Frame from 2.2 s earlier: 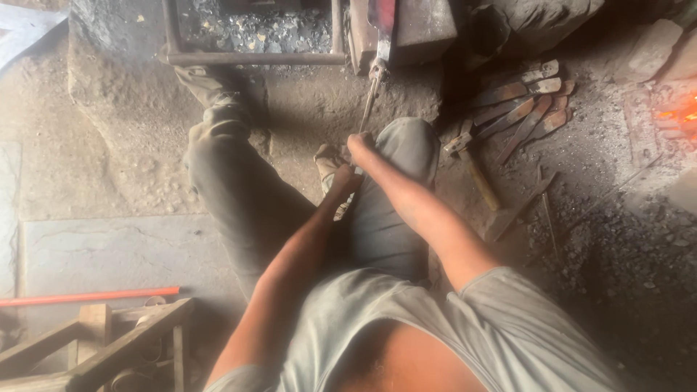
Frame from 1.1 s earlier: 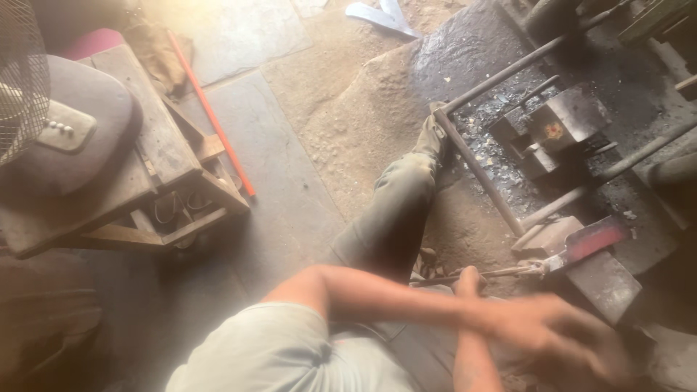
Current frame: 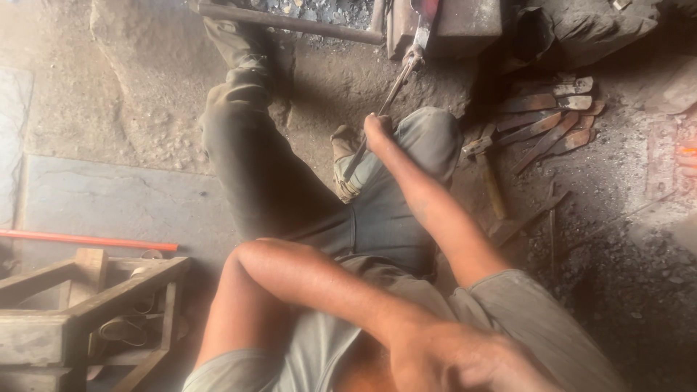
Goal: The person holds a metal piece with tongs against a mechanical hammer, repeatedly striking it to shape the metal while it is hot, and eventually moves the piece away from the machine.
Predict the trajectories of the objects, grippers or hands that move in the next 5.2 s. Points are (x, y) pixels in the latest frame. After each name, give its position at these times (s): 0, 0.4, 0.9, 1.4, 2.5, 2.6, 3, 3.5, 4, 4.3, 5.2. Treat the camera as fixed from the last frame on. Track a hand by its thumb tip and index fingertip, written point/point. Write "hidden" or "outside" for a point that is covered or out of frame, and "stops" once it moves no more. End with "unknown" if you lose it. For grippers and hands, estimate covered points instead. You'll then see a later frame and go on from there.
long metal tongs: (391, 96) (398, 89) (398, 85) (373, 34) outside outside outside outside outside stops
hot metal blade: (427, 13) (431, 15) outside outside outside outside outside outside outside outside outside
left hand: (486, 281)/(487, 275) (381, 111)/(377, 112) (383, 152)/(377, 157) (364, 101)/(364, 119) (328, 23)/(332, 55) (327, 21)/(330, 52) (327, 24)/(329, 53) (329, 23)/(330, 55) (336, 34)/(334, 66) (334, 31)/(332, 63) (332, 28)/(336, 63)
right hand: (372, 111)/(372, 121) (376, 113)/(372, 122) (382, 104)/(378, 116) (356, 51)/(363, 69) outside outside outside/(339, 4) outside/(338, 8) outside/(342, 13) stops

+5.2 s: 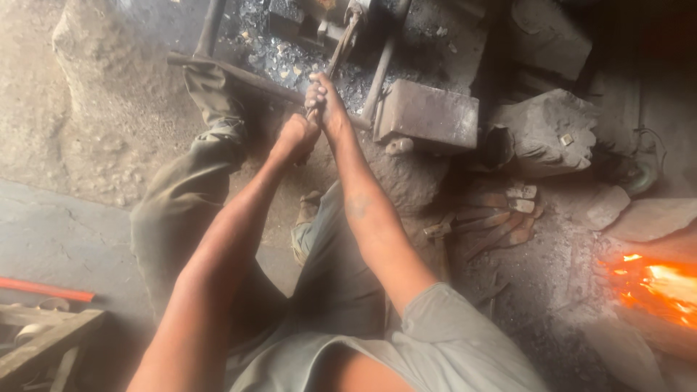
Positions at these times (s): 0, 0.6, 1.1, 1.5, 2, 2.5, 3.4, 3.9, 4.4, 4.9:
long metal tongs: (334, 61) (335, 66) (332, 60) (334, 60) (331, 54) (333, 56) (330, 59) (337, 86) (329, 91) (331, 94)
hot metal blade: (362, 3) (363, 7) (354, 2) (355, 1) (356, 1) outside outside (375, 3) outside (358, 4)
left hand: (315, 111)/(311, 144) (317, 117)/(312, 146) (315, 111)/(313, 139) (318, 107)/(313, 139) (318, 101)/(314, 135) (317, 102)/(313, 136) (313, 111)/(311, 144) (322, 137)/(313, 154) (321, 154)/(318, 175) (326, 156)/(324, 180)
right hand: (315, 77)/(323, 90) (316, 78)/(314, 83) (310, 73)/(317, 83) (312, 70)/(320, 80) (318, 67)/(317, 79) (313, 67)/(322, 79) (314, 71)/(310, 77) (314, 97)/(322, 108) (313, 107)/(317, 114) (314, 111)/(322, 119)

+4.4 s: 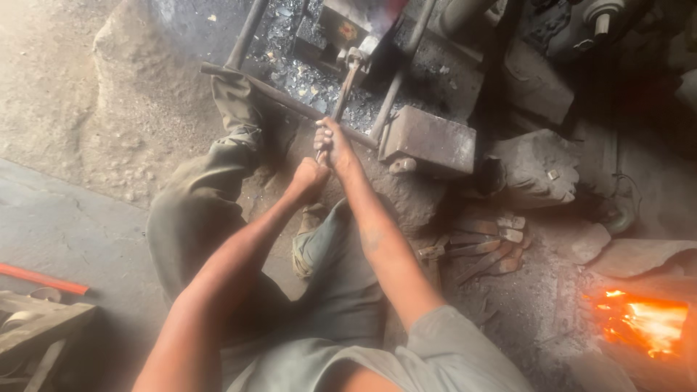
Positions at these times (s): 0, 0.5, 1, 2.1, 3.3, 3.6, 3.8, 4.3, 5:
long metal tongs: (340, 103) (341, 106) (341, 107) (341, 111) (340, 120) (340, 112) (342, 109) (344, 101) (345, 94)
hot metal blade: (382, 22) (371, 35) (371, 33) (372, 29) (372, 30) (367, 24) (371, 24) (368, 26) (363, 20)
left hand: (328, 156)/(323, 176) (332, 158)/(327, 181) (330, 158)/(327, 181) (331, 160)/(330, 183) (332, 172)/(332, 197) (334, 161)/(334, 184) (335, 156)/(335, 181) (338, 149)/(337, 173) (342, 141)/(342, 165)
right hand: (323, 117)/(326, 123) (323, 121)/(330, 128) (324, 126)/(324, 130) (324, 128)/(328, 133) (324, 140)/(326, 142) (328, 130)/(325, 134) (329, 125)/(327, 129) (331, 119)/(332, 122) (331, 111)/(340, 116)

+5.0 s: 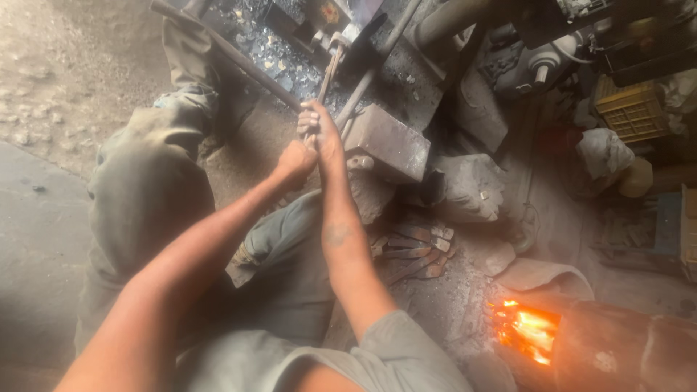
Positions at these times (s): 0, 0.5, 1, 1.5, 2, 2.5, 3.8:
long metal tongs: (325, 87) (332, 81) (337, 73) (335, 94) (343, 187) (333, 190) (337, 49)
hot metal blade: (362, 13) (372, 13) (381, 5) (393, 9) (409, 130) (400, 138) outside
left hand: (313, 138)/(308, 163) (316, 124)/(310, 150) (320, 118)/(312, 146) (318, 152)/(310, 171) (309, 230)/(309, 235) (287, 234)/(290, 227) (329, 115)/(320, 125)
right hand: (305, 101)/(314, 108) (311, 93)/(320, 103) (319, 81)/(320, 90) (311, 110)/(315, 116) (320, 182)/(315, 190) (311, 192)/(304, 201) (321, 63)/(319, 77)

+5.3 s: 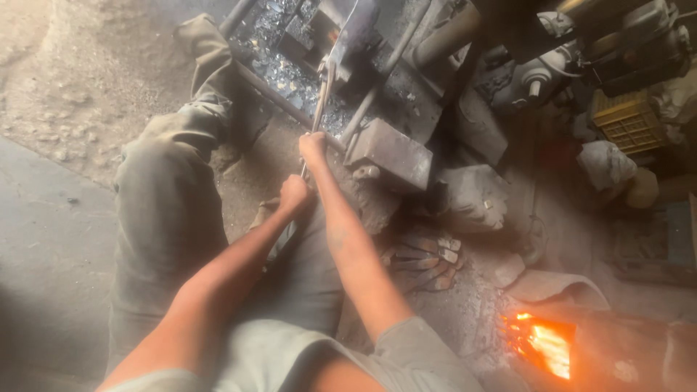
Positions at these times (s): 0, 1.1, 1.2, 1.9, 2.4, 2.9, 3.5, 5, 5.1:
long metal tongs: (318, 117) (307, 136) (304, 136) (288, 135) (288, 133) (287, 133) (286, 130) (278, 126) (278, 126)
hot metal blade: (351, 32) (348, 45) (346, 41) (333, 44) (330, 42) (324, 46) (306, 55) stops
left hand: (306, 185)/(302, 188) (301, 208)/(297, 211) (294, 209)/(295, 206) (275, 212)/(277, 202) (279, 211)/(279, 206) (280, 210)/(280, 205) (280, 204)/(280, 201) (274, 201)/(271, 204) (273, 203)/(271, 204)
right hand: (304, 132)/(301, 143) (297, 152)/(294, 162) (293, 153)/(290, 163) (278, 152)/(276, 165) (278, 153)/(274, 167) (277, 151)/(276, 164) (276, 147)/(273, 163) (269, 143)/(265, 159) (267, 142)/(264, 158)

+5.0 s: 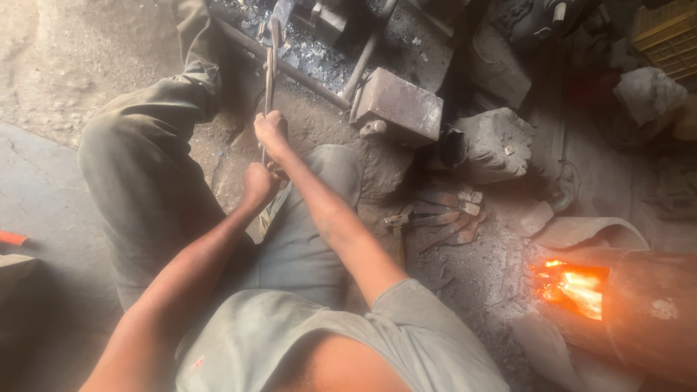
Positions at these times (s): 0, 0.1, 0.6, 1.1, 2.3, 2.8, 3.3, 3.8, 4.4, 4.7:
long metal tongs: (269, 93) (268, 93) (263, 84) (260, 83) (259, 78) (262, 76) (261, 78) (260, 78) (267, 77) (269, 74)
hot metal blade: (283, 10) (284, 8) outside outside outside outside outside outside outside outside
left hand: (275, 173)/(272, 177) (273, 175)/(272, 177) (280, 173)/(269, 175) (265, 166)/(262, 169) (263, 157)/(259, 169) (267, 153)/(263, 164) (263, 161)/(260, 168) (262, 156)/(260, 168) (261, 155)/(260, 163) (269, 151)/(267, 162)
right hand: (261, 112)/(259, 129) (259, 112)/(258, 129) (256, 108)/(254, 122) (252, 104)/(251, 120) (251, 99)/(250, 112) (254, 98)/(252, 111) (254, 99)/(253, 111) (250, 100)/(250, 112) (256, 99)/(253, 114) (260, 95)/(257, 107)

